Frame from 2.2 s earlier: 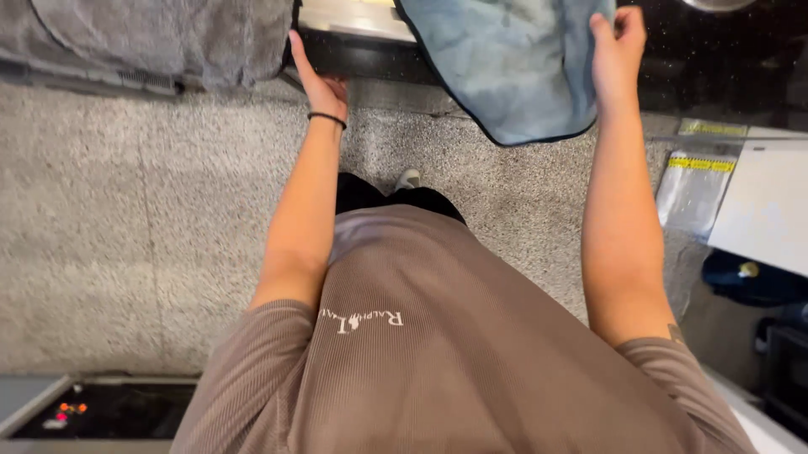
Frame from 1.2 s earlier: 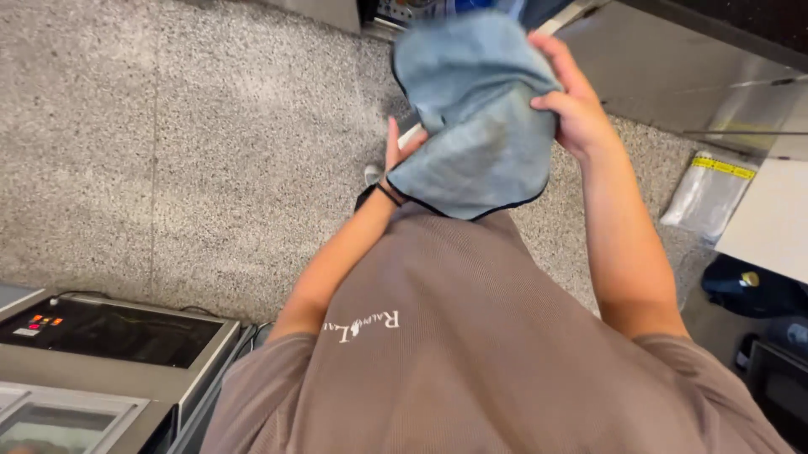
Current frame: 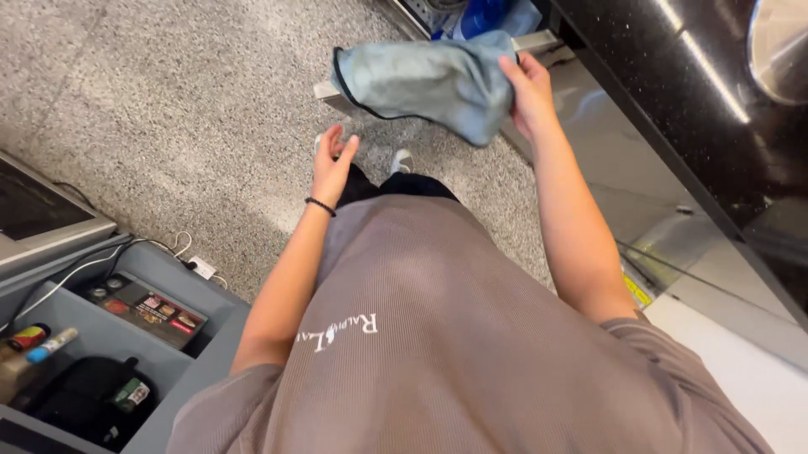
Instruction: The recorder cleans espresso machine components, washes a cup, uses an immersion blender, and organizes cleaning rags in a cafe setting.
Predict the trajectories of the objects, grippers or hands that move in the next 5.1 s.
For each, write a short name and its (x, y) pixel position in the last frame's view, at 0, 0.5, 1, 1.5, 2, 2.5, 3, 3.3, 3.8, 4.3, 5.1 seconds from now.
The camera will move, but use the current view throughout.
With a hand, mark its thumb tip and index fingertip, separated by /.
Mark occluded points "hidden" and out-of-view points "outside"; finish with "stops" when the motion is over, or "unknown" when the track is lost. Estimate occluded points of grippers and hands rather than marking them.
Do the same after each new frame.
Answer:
light blue towel: (427, 83) (437, 95) (434, 59) (455, 64) (440, 116) (448, 97) outside stops
steel cabinet door: (338, 96) (338, 96) (338, 96) (338, 96) (338, 96) (338, 96) (419, 82) (408, 38) outside stops
left hand: (354, 140)/(338, 124) (351, 91)/(353, 119) (328, 86)/(342, 88) (328, 78)/(341, 78) (346, 133)/(352, 143) (323, 100)/(333, 107) (394, 96)/(387, 87) (390, 58)/(369, 32) outside outside outside
right hand: (499, 57)/(502, 55) (545, 38)/(547, 24) (554, 45)/(563, 28) (596, 29)/outside (535, 84)/(531, 41) (529, 75)/(543, 37) (419, 106)/(417, 73) (418, 54)/(414, 41) outside outside outside

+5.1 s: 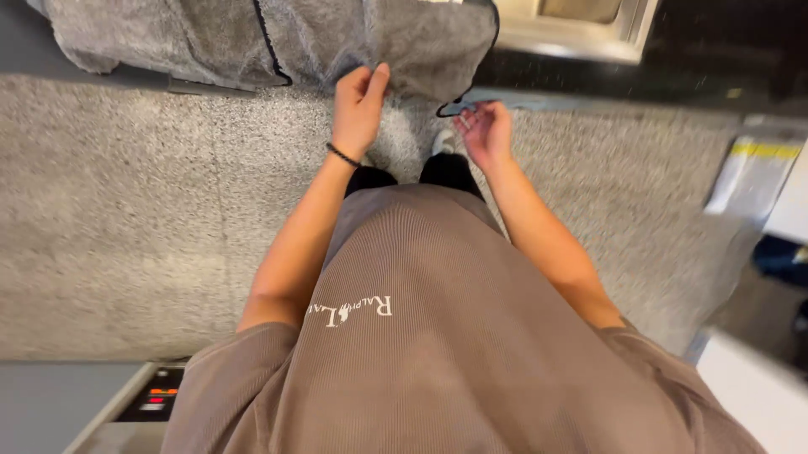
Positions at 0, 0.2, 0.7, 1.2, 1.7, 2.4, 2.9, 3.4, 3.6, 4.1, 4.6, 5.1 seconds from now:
steel cabinet door: (537, 113) (523, 122) (538, 134) (562, 145) (533, 125) (506, 116) hidden hidden hidden hidden hidden hidden
gray fluffy towel: (376, 44) (378, 44) (427, 120) (457, 195) (430, 185) (437, 164) (532, 195) (725, 55) (712, 18) outside outside outside
left hand: (382, 71)/(376, 103) (406, 95)/(390, 119) (426, 91)/(410, 119) (386, 190)/(412, 139) (383, 175)/(388, 164) (441, 174)/(423, 180) (579, 164)/(561, 159) outside (686, 72)/(709, 17) outside outside outside
right hand: (483, 112)/(481, 108) (486, 129)/(487, 122) (497, 138)/(492, 135) (500, 156)/(492, 142) (496, 133)/(488, 122) (482, 116)/(482, 98) (568, 198)/(565, 207) (801, 63)/outside (737, 54)/(770, 16) outside outside outside

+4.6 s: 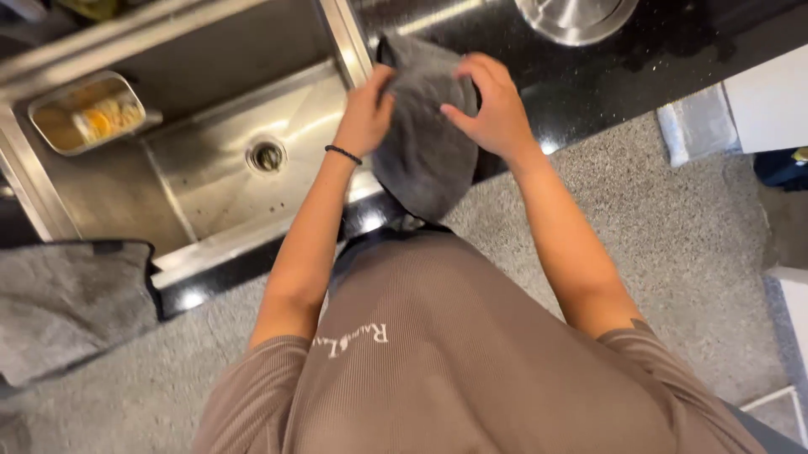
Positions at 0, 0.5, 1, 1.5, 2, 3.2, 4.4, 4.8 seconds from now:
gray fluffy towel: (425, 126) (424, 129) outside (454, 101) (439, 102) hidden hidden (618, 58)
left hand: (391, 94)/(392, 73) (357, 97)/(351, 76) outside (394, 161)/(388, 163) (372, 80)/(338, 42) (328, 109)/(326, 94) outside outside
right hand: (445, 114)/(457, 79) (478, 122)/(482, 116) outside (584, 130)/(585, 118) (519, 67)/(547, 39) unknown

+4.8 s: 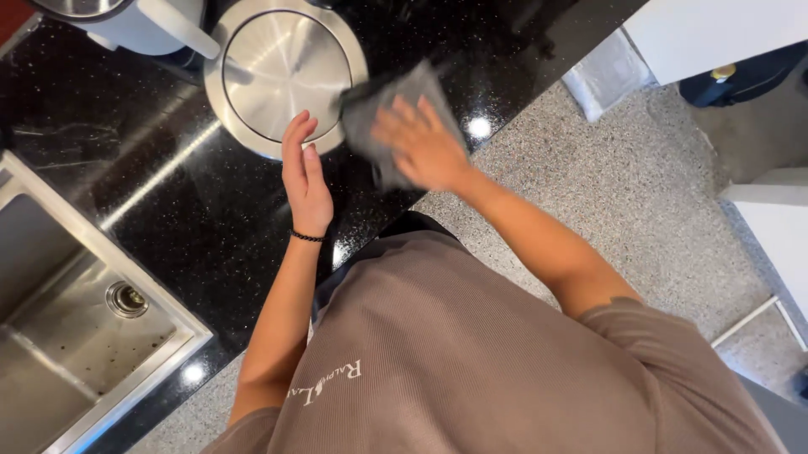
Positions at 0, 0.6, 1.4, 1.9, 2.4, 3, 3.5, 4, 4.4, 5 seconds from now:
gray fluffy towel: (398, 126) (407, 57) (222, 168) (218, 278) (181, 215) (181, 215) (181, 215) (181, 215) (181, 215) hidden
bright blue and gray cloth: hidden hidden hidden hidden hidden (132, 412) (132, 412) (132, 412) (143, 418) outside
steel cabinet door: hidden hidden hidden hidden hidden (167, 407) (167, 407) (167, 407) (167, 407) (152, 445)
left hand: (311, 145)/(314, 121) (263, 197)/(268, 171) (57, 332)/(57, 299) (57, 371)/(54, 340) outside/(106, 446) outside outside outside outside outside
right hand: (400, 148)/(378, 116) (395, 57)/(381, 28) (197, 224)/(165, 178) (225, 317)/(175, 306) (150, 333)/(128, 326) outside outside outside (126, 448)/(134, 446) outside

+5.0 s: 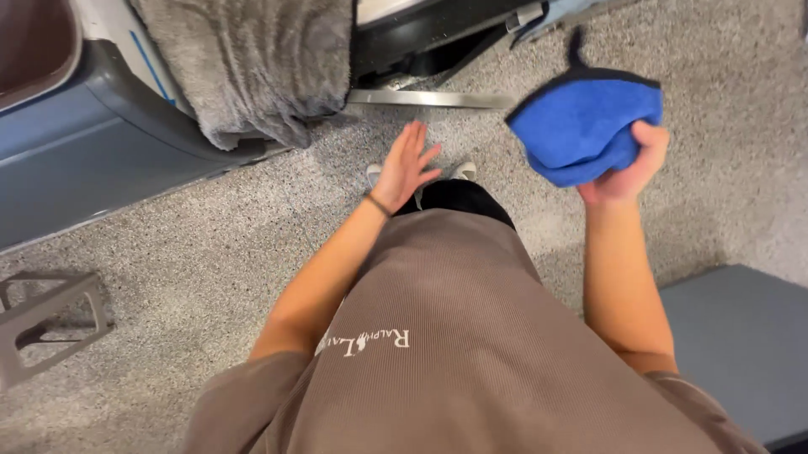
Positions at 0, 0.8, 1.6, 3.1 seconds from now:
bright blue and gray cloth: (586, 126) (646, 127) (749, 74) outside
steel cabinet door: (427, 101) (395, 91) outside hidden
left hand: (406, 127)/(421, 120) (498, 37)/(485, 30) outside outside
right hand: (634, 124)/(606, 84) (740, 136)/(706, 111) outside/(791, 77) outside

